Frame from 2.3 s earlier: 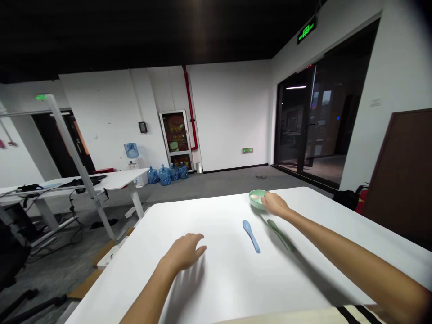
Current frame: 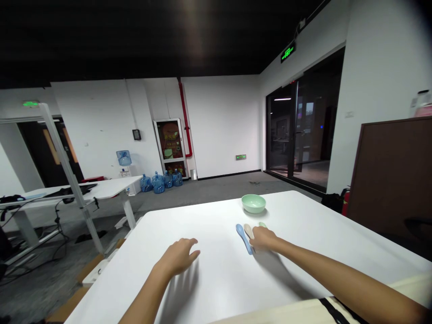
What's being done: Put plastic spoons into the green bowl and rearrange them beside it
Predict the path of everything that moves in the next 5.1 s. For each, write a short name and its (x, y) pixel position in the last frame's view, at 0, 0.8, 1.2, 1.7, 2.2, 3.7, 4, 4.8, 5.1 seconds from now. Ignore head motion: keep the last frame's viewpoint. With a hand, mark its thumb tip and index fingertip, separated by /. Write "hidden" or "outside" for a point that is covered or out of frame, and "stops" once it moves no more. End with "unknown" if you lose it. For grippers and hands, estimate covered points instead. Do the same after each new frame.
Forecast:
blue plastic spoon: (244, 238) (241, 237) (248, 223) (278, 225) (281, 227) hidden hidden hidden hidden
right hand: (253, 241)/(255, 240) (244, 244)/(245, 240) (252, 228)/(259, 232) (283, 228)/(286, 229) (289, 233)/(289, 232) (261, 227)/(259, 215) (263, 228)/(262, 214) (263, 230)/(263, 221) (262, 224)/(263, 219)

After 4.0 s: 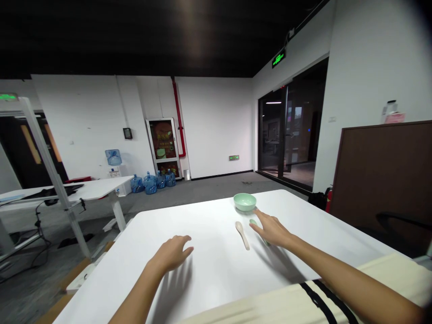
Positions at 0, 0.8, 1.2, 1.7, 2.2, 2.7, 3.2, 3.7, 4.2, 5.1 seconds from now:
beige plastic spoon: (242, 235) (242, 235) (242, 235) (242, 235) (240, 230) (237, 210) (245, 199) (244, 203) stops
right hand: (252, 224)/(251, 211) (253, 225)/(253, 217) (252, 220)/(252, 216) (241, 223)/(249, 227) (243, 242)/(242, 236) (242, 215)/(246, 218) (248, 200)/(251, 202) (246, 202)/(249, 203) (245, 201)/(251, 206) (249, 222)/(249, 212)

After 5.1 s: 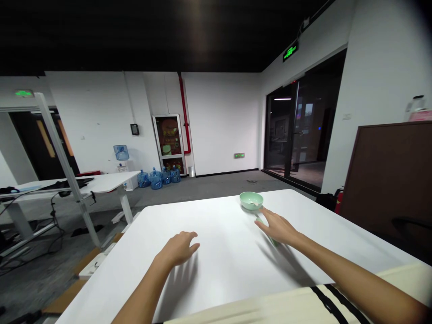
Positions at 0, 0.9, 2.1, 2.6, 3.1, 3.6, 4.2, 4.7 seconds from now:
beige plastic spoon: (253, 203) (253, 203) (249, 201) (248, 195) (253, 211) (254, 224) (258, 229) (263, 233)
green plastic spoon: (270, 236) (270, 236) (270, 236) (270, 236) (270, 236) (270, 236) (270, 236) (261, 221)
right hand: (258, 221)/(257, 210) (258, 215)/(259, 211) (252, 201)/(255, 199) (252, 197)/(255, 200) (257, 216)/(262, 220) (258, 230)/(262, 232) unknown

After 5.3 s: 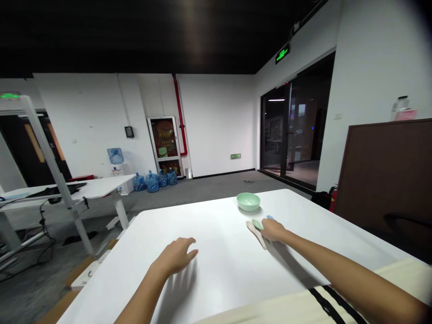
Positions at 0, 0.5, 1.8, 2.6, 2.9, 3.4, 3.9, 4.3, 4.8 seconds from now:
green plastic spoon: (260, 227) (239, 228) (236, 239) stops
right hand: (264, 232)/(265, 232) (242, 231)/(245, 231) (236, 224)/(245, 228) (262, 224)/(264, 217) (264, 224)/(266, 218) (264, 226)/(266, 218) (261, 220)/(265, 220) (254, 229)/(264, 231) (258, 237)/(262, 236)

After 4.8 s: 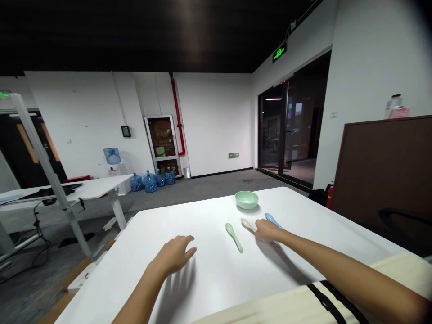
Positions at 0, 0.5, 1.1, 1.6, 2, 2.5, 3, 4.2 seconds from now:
beige plastic spoon: (250, 228) (249, 197) (247, 201) (248, 203) stops
right hand: (257, 234)/(260, 234) (251, 201)/(255, 204) (249, 201)/(252, 202) (248, 201)/(253, 204) (253, 207)/(258, 208) (257, 224)/(258, 214) (259, 224)/(260, 215) (258, 227)/(260, 218)

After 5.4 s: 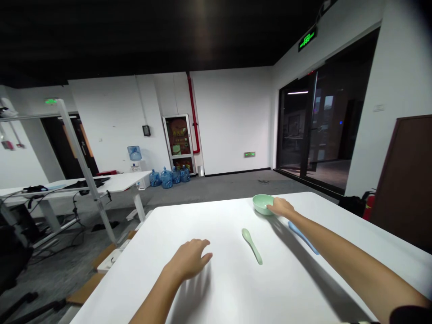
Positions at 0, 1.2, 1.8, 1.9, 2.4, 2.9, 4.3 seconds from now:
beige plastic spoon: (268, 208) (308, 221) (313, 234) (312, 233) (311, 232) (305, 227) (305, 227)
blue plastic spoon: (303, 238) (303, 238) (303, 238) (303, 238) (303, 238) (312, 239) (294, 249)
right hand: (269, 206)/(273, 205) (315, 233)/(317, 237) (322, 248)/(325, 251) (323, 248)/(324, 250) (315, 236)/(318, 239) (306, 239)/(303, 232) (283, 236)/(292, 241)

